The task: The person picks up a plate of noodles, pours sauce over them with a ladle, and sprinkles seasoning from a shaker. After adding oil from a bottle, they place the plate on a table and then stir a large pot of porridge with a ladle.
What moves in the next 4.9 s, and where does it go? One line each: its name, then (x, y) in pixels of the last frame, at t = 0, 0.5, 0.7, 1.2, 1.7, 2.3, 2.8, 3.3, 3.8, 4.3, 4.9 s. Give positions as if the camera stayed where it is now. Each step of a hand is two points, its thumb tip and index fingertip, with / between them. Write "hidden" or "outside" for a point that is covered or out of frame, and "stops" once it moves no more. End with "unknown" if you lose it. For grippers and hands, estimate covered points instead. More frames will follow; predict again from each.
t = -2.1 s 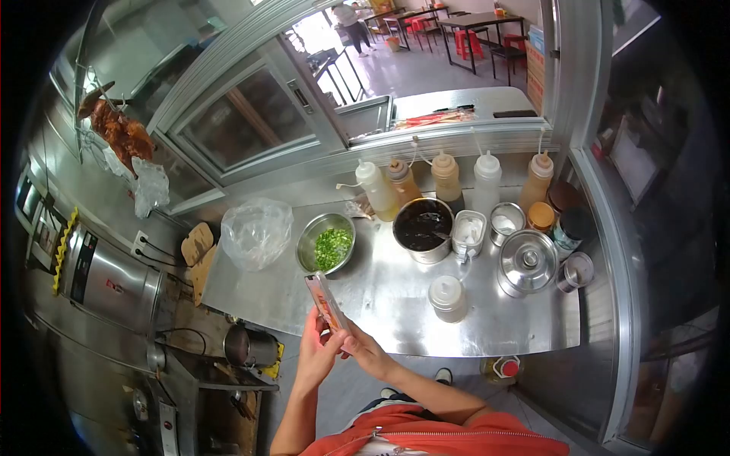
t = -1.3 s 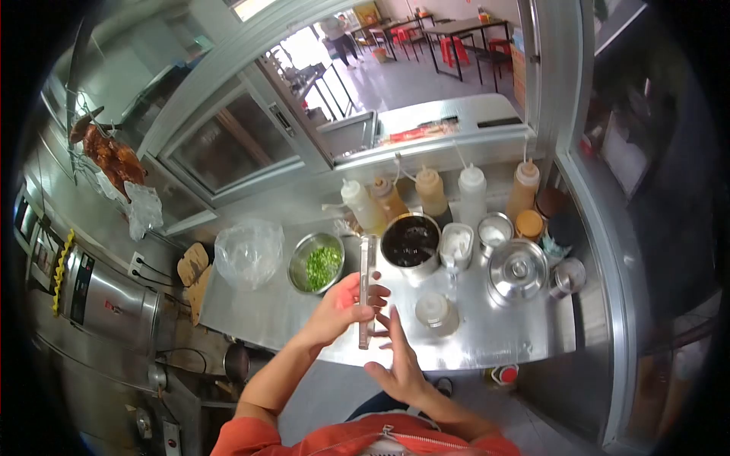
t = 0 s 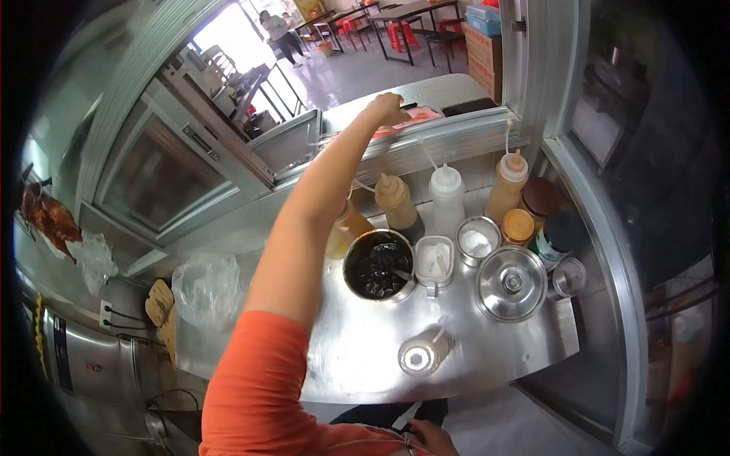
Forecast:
white plate of rice noodles: hidden hidden hidden (462, 375) (465, 374) (455, 412) outside outside (501, 437) stops
left hand: (408, 121)/(400, 108) (357, 428)/(368, 419) outside (422, 411)/(425, 408) (439, 360)/(440, 351) (422, 400)/(425, 392) outside (433, 449)/(441, 444) (462, 426)/(470, 425) (462, 424)/(471, 421) (456, 420)/(465, 418)
right hand: (408, 438)/(413, 421) outside/(424, 452) outside/(444, 455) outside outside outside outside (513, 454)/(495, 445) (547, 437)/(533, 425) (549, 442)/(535, 429) unknown

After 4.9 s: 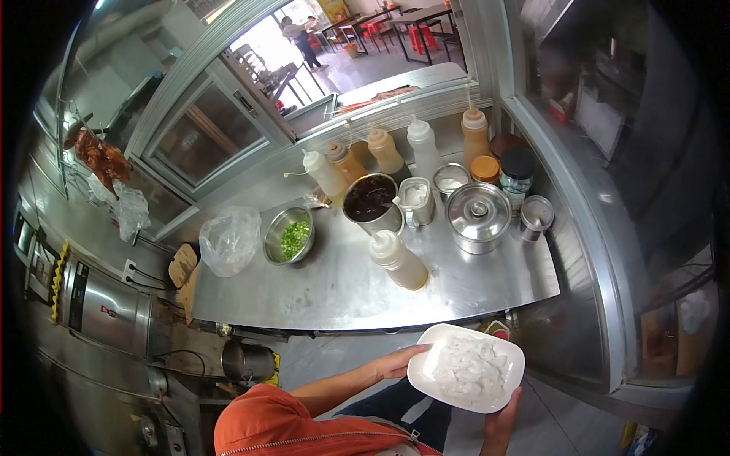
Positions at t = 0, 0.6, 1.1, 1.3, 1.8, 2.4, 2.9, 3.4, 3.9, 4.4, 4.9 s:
white plate of rice noodles: (467, 367) (462, 365) (445, 362) (432, 359) (434, 360) (439, 367) (441, 365) (442, 364) (444, 409) outside hidden

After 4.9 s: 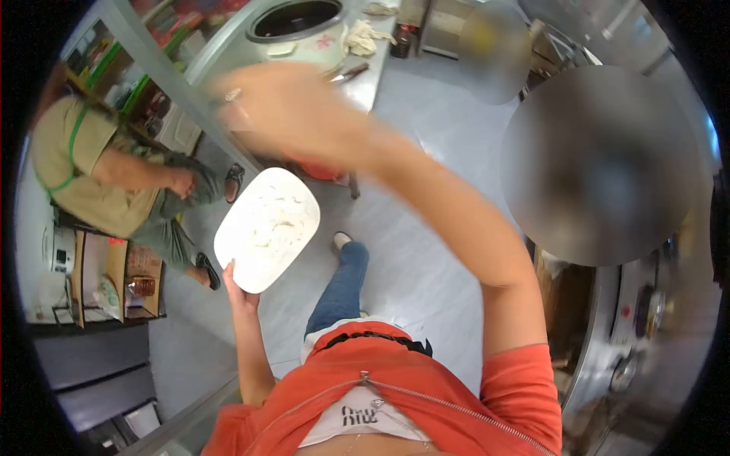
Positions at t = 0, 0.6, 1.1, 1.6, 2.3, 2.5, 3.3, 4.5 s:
white plate of rice noodles: (267, 229) (268, 114) (278, 127) (266, 92) (303, 82) (335, 129) (289, 95) hidden
steel ladle with brown handle: (341, 76) (325, 91) (336, 56) outside outside outside hidden hidden
left hand: (230, 262)/(242, 246) (242, 140)/(246, 140) (284, 142)/(272, 155) (260, 110)/(253, 124) (320, 116)/(306, 120) (373, 174)/(354, 171) (322, 92)/(311, 110) unknown
right hand: (233, 119)/(225, 104) (365, 75)/(357, 65) (363, 52)/(353, 45) outside outside outside/(340, 1) (253, 77)/(257, 100) unknown

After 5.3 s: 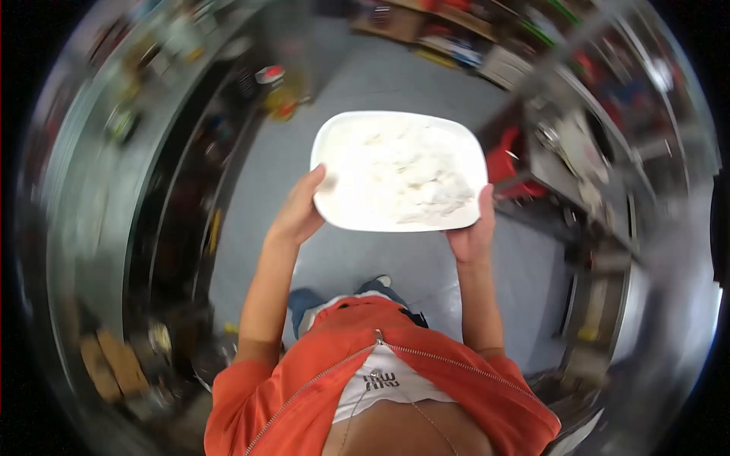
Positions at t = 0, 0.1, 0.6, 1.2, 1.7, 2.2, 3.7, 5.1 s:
white plate of rice noodles: (399, 171) (508, 165) (616, 182) (643, 107) (646, 109) (653, 116) (661, 128) (660, 126)
steel ladle with brown handle: hidden hidden hidden (660, 149) (674, 143) (673, 155) (692, 148) (697, 149)
left hand: (322, 161)/(347, 162) (460, 143)/(464, 148) (601, 154)/(590, 153) (642, 91)/(629, 87) (649, 102)/(637, 97) (652, 104)/(642, 101) (654, 114)/(649, 116) (653, 113)/(648, 114)
right hand: (489, 182)/(457, 163) (565, 187)/(541, 170) (662, 221)/(657, 218) (662, 153)/(664, 156) (681, 146)/(678, 145) (686, 169)/(682, 167) unknown

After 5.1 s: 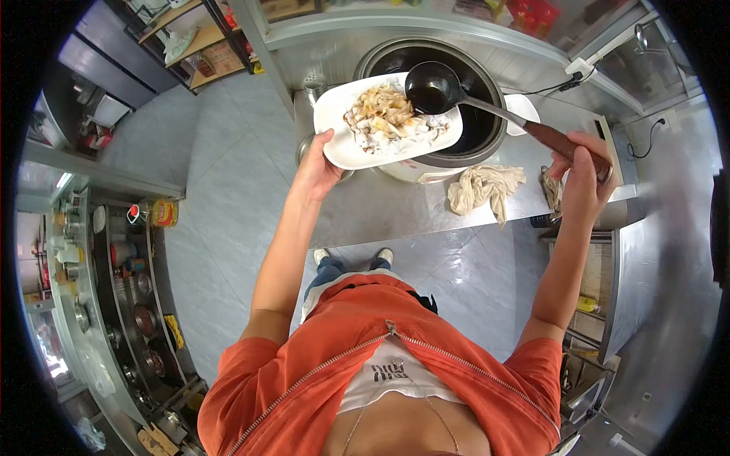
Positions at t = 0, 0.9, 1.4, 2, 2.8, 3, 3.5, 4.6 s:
white plate of rice noodles: (388, 120) (380, 115) (277, 136) (217, 167) (225, 159) (225, 158) (222, 161) (185, 168)
steel ladle with brown handle: (490, 108) (514, 109) (437, 108) (377, 161) (397, 172) (384, 166) hidden hidden
left hand: (330, 130)/(343, 127) (323, 135)/(334, 129) (229, 183)/(241, 165) (191, 208)/(201, 194) (200, 198)/(212, 186) (200, 196)/(213, 184) (196, 200)/(209, 186) (165, 205)/(177, 192)
right hand: (579, 146)/(570, 135) (577, 159)/(571, 149) (528, 153)/(517, 144) (405, 188)/(398, 182) (419, 199)/(429, 187) (391, 172)/(400, 158) (399, 112)/(422, 112) (316, 86)/(330, 76)

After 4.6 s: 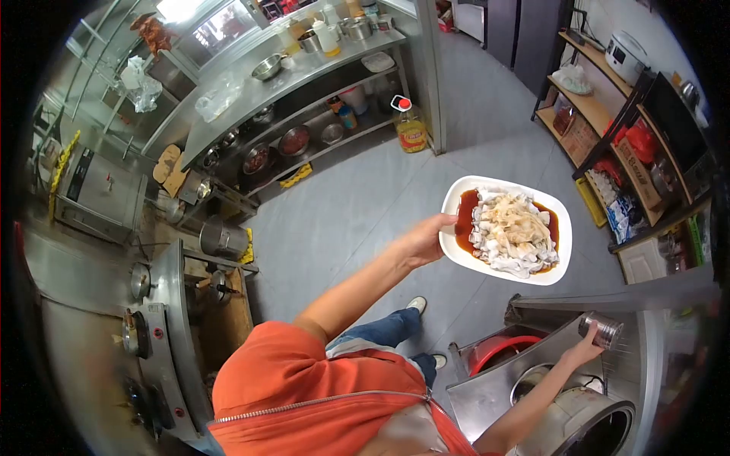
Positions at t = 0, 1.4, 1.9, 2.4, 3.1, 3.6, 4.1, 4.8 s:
white plate of rice noodles: (505, 230) (548, 297) (550, 301) (554, 308) (554, 310) (552, 308) (558, 304) (550, 302)
steel seasoning shaker: (600, 331) (616, 343) (601, 371) (596, 409) (625, 380) (600, 411) (625, 413) (638, 402)
left hand: (456, 217)/(471, 219) (507, 261)/(516, 266) (509, 262)/(519, 267) (513, 269)/(522, 273) (513, 270)/(523, 273) (514, 268)/(525, 270) (515, 266)/(526, 268) (507, 269)/(523, 261)
right hand: (598, 323)/(608, 326) (619, 324)/(625, 294) (612, 330)/(613, 309) (627, 340)/(629, 318) (636, 313)/(635, 292) (608, 322)/(609, 306) (629, 346)/(632, 330) (618, 342)/(646, 346)

